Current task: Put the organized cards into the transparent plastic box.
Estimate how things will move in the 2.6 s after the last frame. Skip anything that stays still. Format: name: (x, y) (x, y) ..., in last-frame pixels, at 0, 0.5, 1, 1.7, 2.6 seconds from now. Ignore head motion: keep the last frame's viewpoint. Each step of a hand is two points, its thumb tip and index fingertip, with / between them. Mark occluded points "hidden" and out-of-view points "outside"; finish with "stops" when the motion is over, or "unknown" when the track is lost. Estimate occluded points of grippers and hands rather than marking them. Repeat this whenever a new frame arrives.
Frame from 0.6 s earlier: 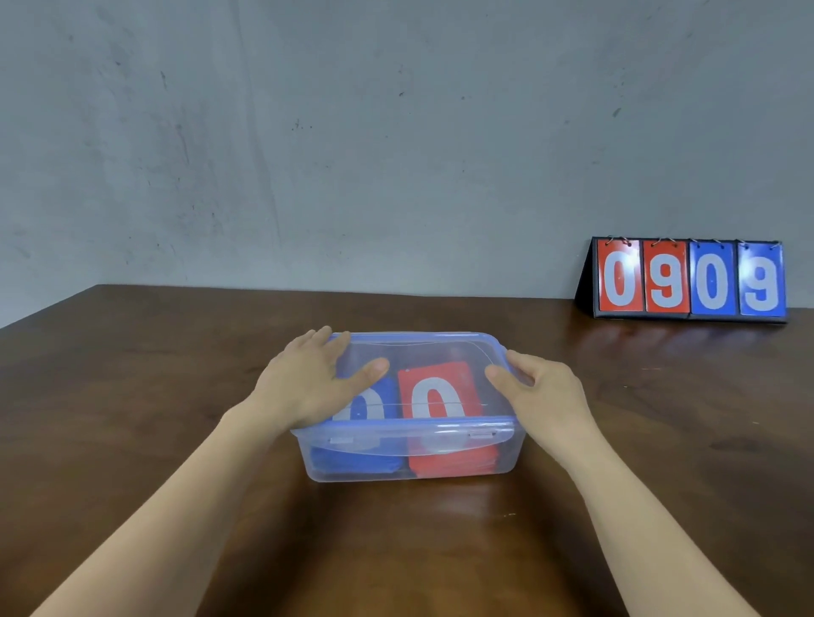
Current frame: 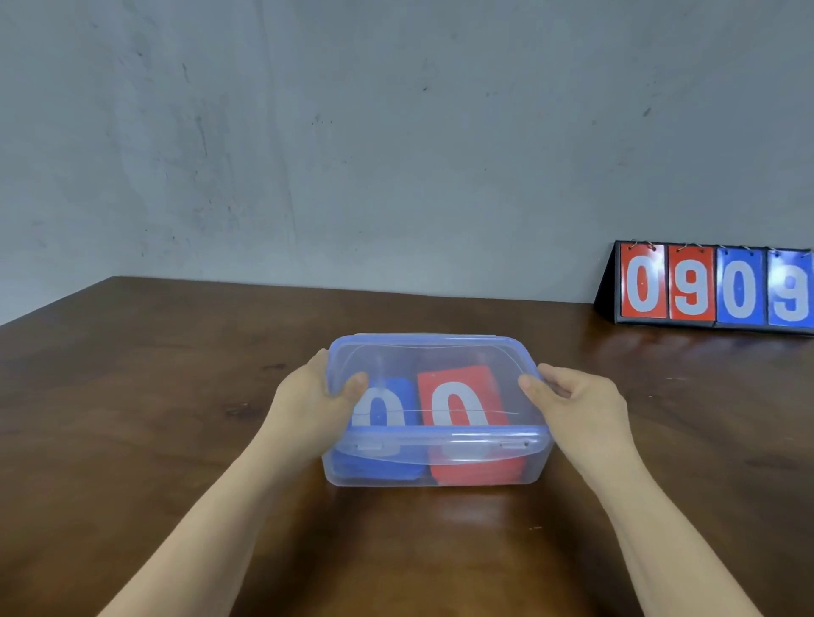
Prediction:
transparent plastic box with blue-rimmed lid: (435, 412) (430, 414) (424, 415) (426, 414) (484, 373)
left hand: (359, 371)/(349, 383) (389, 348)/(364, 314) (436, 350)/(432, 355) (437, 351)/(425, 357) (450, 334)/(399, 295)
right hand: (525, 376)/(532, 367) (530, 372)/(556, 352) (446, 466)/(472, 363) (460, 435)/(471, 371) (543, 361)/(566, 325)

